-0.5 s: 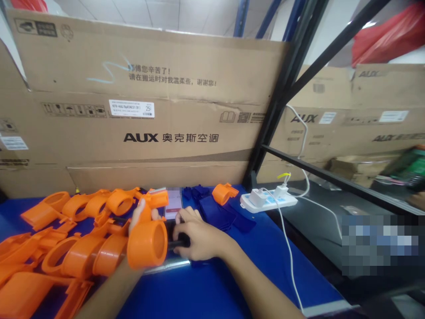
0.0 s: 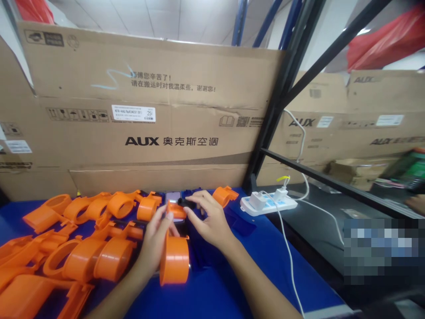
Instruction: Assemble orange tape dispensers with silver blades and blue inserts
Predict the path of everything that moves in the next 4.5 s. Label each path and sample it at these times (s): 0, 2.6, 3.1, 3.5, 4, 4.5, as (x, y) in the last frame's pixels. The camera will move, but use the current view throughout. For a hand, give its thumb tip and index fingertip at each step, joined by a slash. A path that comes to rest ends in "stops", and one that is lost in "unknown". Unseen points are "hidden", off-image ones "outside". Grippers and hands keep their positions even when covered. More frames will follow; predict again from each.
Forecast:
black roller: (187, 204) hidden hidden hidden (173, 210) (166, 209)
blue plastic insert: hidden hidden hidden (199, 202) (191, 204) (185, 210)
right hand: (188, 208)/(185, 200) (194, 209)/(194, 208) (193, 210)/(195, 211) (196, 202)/(194, 201) (193, 205)/(190, 198) (189, 210)/(182, 206)

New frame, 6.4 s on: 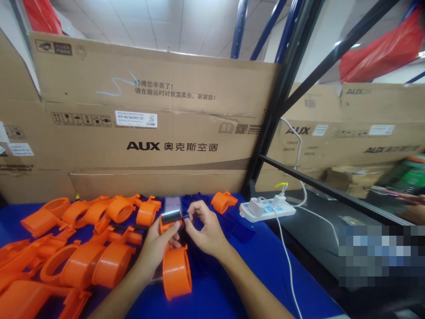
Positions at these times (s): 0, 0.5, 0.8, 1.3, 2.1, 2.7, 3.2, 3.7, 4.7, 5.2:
orange tape dispenser: (175, 263) (174, 265) (174, 267) (174, 267) (176, 277) (176, 271) (176, 271) (177, 267) (179, 260) (179, 241)
black roller: (171, 217) (172, 218) (173, 219) (172, 219) (176, 225) hidden hidden hidden hidden hidden
blue plastic insert: (188, 219) (185, 222) (186, 223) (185, 224) (189, 227) (176, 223) (174, 221) hidden hidden hidden
left hand: (179, 220)/(176, 220) (179, 221)/(176, 222) (180, 224)/(177, 224) (180, 222)/(177, 222) (185, 230)/(182, 214) (185, 227)/(183, 212) (182, 223)/(182, 213) unknown
right hand: (187, 216)/(188, 214) (185, 223)/(191, 227) (185, 226)/(193, 229) (187, 225)/(191, 226) (190, 216)/(182, 202) (180, 218)/(182, 212) (180, 214)/(180, 212) (209, 211)/(213, 201) (185, 210)/(181, 203) (189, 208)/(184, 199)

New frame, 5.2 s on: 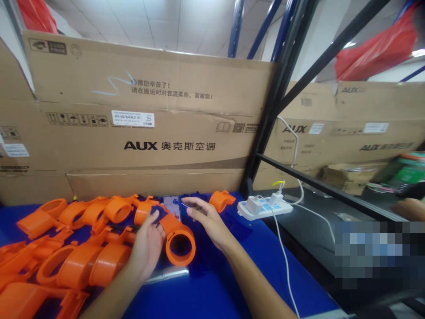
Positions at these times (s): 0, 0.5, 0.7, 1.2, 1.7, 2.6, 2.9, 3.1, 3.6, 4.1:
orange tape dispenser: (177, 240) (184, 237) (183, 237) (184, 236) (160, 216) (158, 218) (158, 216) (184, 226) (182, 227) (186, 210)
black roller: hidden hidden hidden hidden hidden hidden hidden (163, 202) (162, 196) (165, 190)
blue plastic insert: (182, 204) (179, 211) (178, 210) (178, 211) (182, 217) (179, 219) (179, 216) (175, 202) (174, 207) hidden
right hand: (187, 207)/(182, 198) (182, 218)/(177, 207) (182, 218)/(177, 207) (181, 218)/(178, 205) (179, 231)/(180, 204) (179, 231)/(178, 206) (179, 229)/(179, 199) (188, 207)/(184, 210) (190, 205)/(180, 202) (196, 202)/(194, 202)

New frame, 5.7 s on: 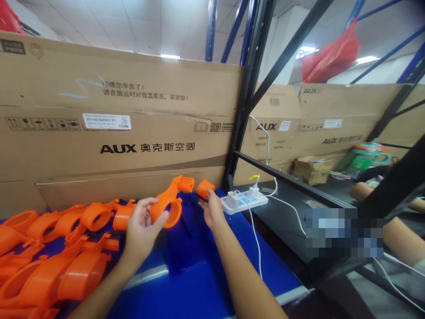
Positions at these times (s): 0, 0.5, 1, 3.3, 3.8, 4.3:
orange tape dispenser: (169, 205) (158, 213) (158, 217) (136, 231) (140, 241) (143, 250)
silver blade: hidden hidden hidden (146, 271) (165, 209) (169, 202)
left hand: (166, 211)/(157, 199) (155, 220)/(147, 209) (158, 221)/(149, 210) (131, 208)/(135, 216) unknown
right hand: (208, 187)/(206, 188) (206, 190)/(208, 189) (204, 185)/(204, 182) (154, 270)/(155, 264) (162, 207)/(163, 204) (167, 202)/(170, 207)

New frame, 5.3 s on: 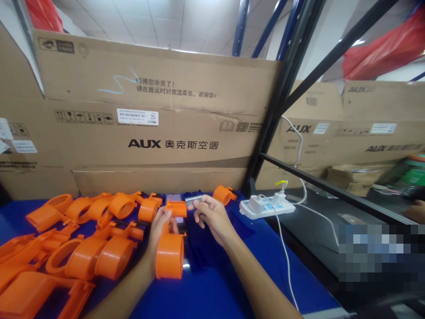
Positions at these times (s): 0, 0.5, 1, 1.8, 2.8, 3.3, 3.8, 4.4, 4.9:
orange tape dispenser: (170, 247) (170, 246) (171, 245) (172, 241) (152, 229) (165, 239) (179, 249) (179, 249) hidden
silver blade: (195, 199) (194, 202) (195, 203) (187, 198) (154, 191) hidden hidden hidden hidden
black roller: hidden hidden hidden hidden (185, 233) (188, 233) (185, 206) (183, 206) hidden
right hand: (194, 201)/(197, 204) (191, 204)/(194, 208) (192, 205)/(193, 208) (196, 200)/(193, 197) (183, 239)/(184, 235) (184, 238)/(183, 234) (191, 211)/(186, 204) (192, 209)/(188, 196) (190, 212)/(190, 204)

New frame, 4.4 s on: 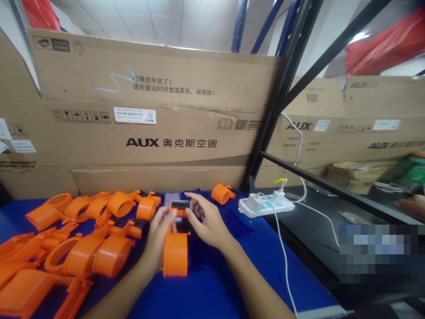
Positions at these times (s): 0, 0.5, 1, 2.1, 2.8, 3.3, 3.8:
orange tape dispenser: (176, 247) hidden hidden (177, 247) (174, 254) (174, 256) (174, 259)
black roller: (180, 205) hidden hidden (169, 208) (173, 209) stops
blue plastic insert: hidden hidden hidden (191, 204) (186, 214) stops
right hand: (189, 208)/(185, 195) (188, 211)/(189, 203) (181, 212)/(187, 210) (188, 205)/(189, 197) (185, 215)/(192, 219) (185, 219)/(191, 222) (185, 220)/(192, 224)

